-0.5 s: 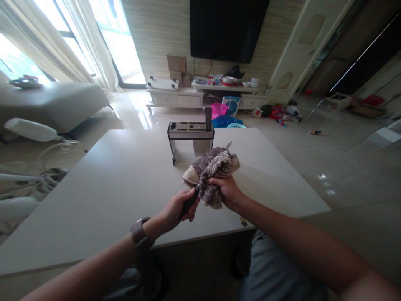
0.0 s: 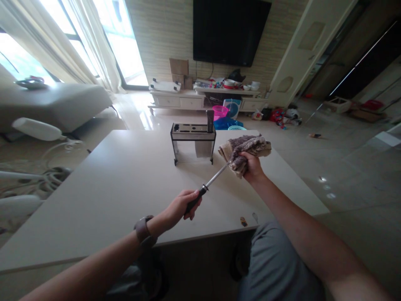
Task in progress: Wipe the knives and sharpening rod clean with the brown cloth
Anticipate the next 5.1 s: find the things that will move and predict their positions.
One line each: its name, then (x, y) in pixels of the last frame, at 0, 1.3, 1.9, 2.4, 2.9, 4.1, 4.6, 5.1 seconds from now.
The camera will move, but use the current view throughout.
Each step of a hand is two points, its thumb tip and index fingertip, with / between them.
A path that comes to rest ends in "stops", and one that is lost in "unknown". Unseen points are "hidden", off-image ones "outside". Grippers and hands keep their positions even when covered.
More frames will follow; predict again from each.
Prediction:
sharpening rod with black handle: (214, 177) (157, 155) (190, 158) (214, 144) (216, 139) (181, 174) (184, 180) (180, 175)
brown cloth: (244, 152) (204, 175) (209, 212) (212, 218) hidden hidden hidden (148, 161)
left hand: (202, 191)/(199, 205) (186, 177)/(177, 180) (204, 190)/(206, 190) (216, 199)/(206, 187) unknown

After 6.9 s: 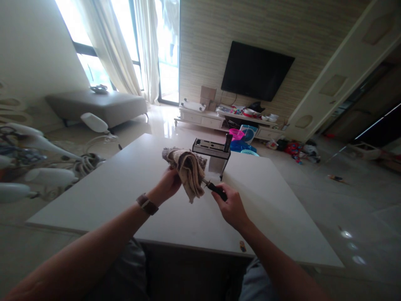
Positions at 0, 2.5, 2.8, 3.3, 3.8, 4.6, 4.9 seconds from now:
sharpening rod with black handle: (206, 182) (197, 183) stops
right hand: (213, 192)/(213, 193) (210, 199)/(210, 198) stops

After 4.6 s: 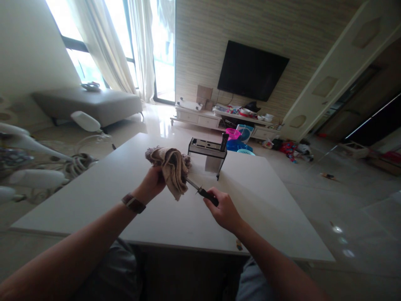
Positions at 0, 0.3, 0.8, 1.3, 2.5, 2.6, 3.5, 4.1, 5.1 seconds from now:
sharpening rod with black handle: (192, 183) (192, 184) (193, 184) (194, 185) (197, 189) (198, 188) (210, 153) (193, 177) (201, 169)
brown cloth: (171, 168) (173, 169) (174, 170) (176, 171) (181, 173) (182, 172) (180, 170) (194, 181) (162, 162)
left hand: (171, 166)/(176, 159) (173, 165)/(177, 159) (175, 167)/(180, 161) (176, 167)/(181, 161) (180, 172)/(183, 165) (180, 171)/(182, 163) (178, 170)/(181, 164) (194, 184)/(193, 174) (162, 159)/(166, 155)
right hand: (205, 200)/(205, 200) (205, 200)/(204, 200) (204, 200)/(204, 200) (204, 200)/(204, 200) (204, 198)/(203, 198) (205, 197)/(203, 198) (220, 184)/(218, 187) (205, 194)/(202, 195) (213, 191)/(212, 196)

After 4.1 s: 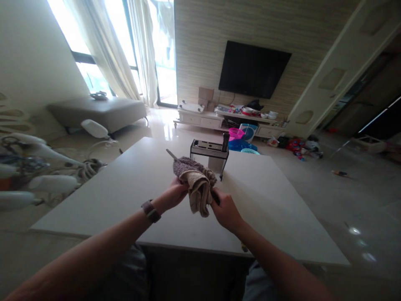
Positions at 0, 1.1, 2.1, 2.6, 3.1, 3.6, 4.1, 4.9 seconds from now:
sharpening rod with black handle: (195, 178) (202, 170) (195, 183) (200, 186) (202, 170) (200, 175) (194, 180) (198, 182)
brown cloth: (195, 182) (165, 165) (199, 186) (185, 171) (166, 163) (195, 183) (200, 187) (169, 164)
left hand: (196, 185)/(195, 175) (164, 162)/(168, 157) (198, 186)/(200, 177) (182, 166)/(181, 158) (161, 158)/(167, 154) (193, 185)/(194, 175) (200, 190)/(200, 179) (167, 162)/(169, 155)
right hand: (207, 196)/(204, 196) (214, 192)/(214, 197) (210, 205)/(204, 201) (206, 196)/(206, 198) (216, 190)/(215, 194) (212, 193)/(211, 196) (209, 199)/(207, 196) (212, 197)/(212, 195)

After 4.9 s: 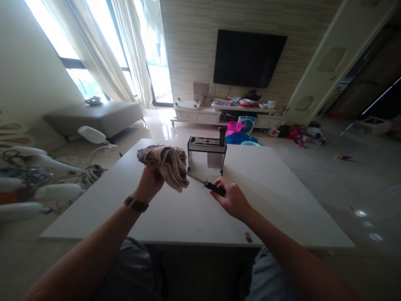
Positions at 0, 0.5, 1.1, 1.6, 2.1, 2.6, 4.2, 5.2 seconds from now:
sharpening rod with black handle: (197, 179) (200, 178) (190, 174) (198, 175) (200, 180) (192, 174) (202, 169) (193, 173)
brown cloth: (166, 163) (172, 165) (192, 177) (194, 178) (196, 179) (199, 180) (169, 164) (196, 178)
left hand: (164, 161)/(165, 155) (170, 165)/(172, 159) (191, 177)/(189, 166) unknown

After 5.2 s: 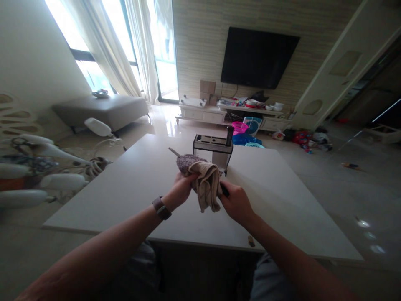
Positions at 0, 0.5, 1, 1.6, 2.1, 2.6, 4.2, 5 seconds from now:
sharpening rod with black handle: (199, 171) (201, 176) (206, 176) (199, 175) (203, 179) (207, 176) (201, 179) (203, 172)
brown cloth: (202, 177) (177, 162) (188, 170) (203, 181) (181, 163) (176, 163) (174, 160) (203, 177)
left hand: (202, 173)/(199, 163) (176, 154)/(175, 151) unknown
right hand: (218, 191)/(215, 190) (216, 191)/(216, 189) (218, 191)/(219, 195) (213, 191)/(214, 204) (214, 191)/(217, 200) (218, 192)/(221, 196) (215, 196)/(215, 201) (215, 192)/(214, 193)

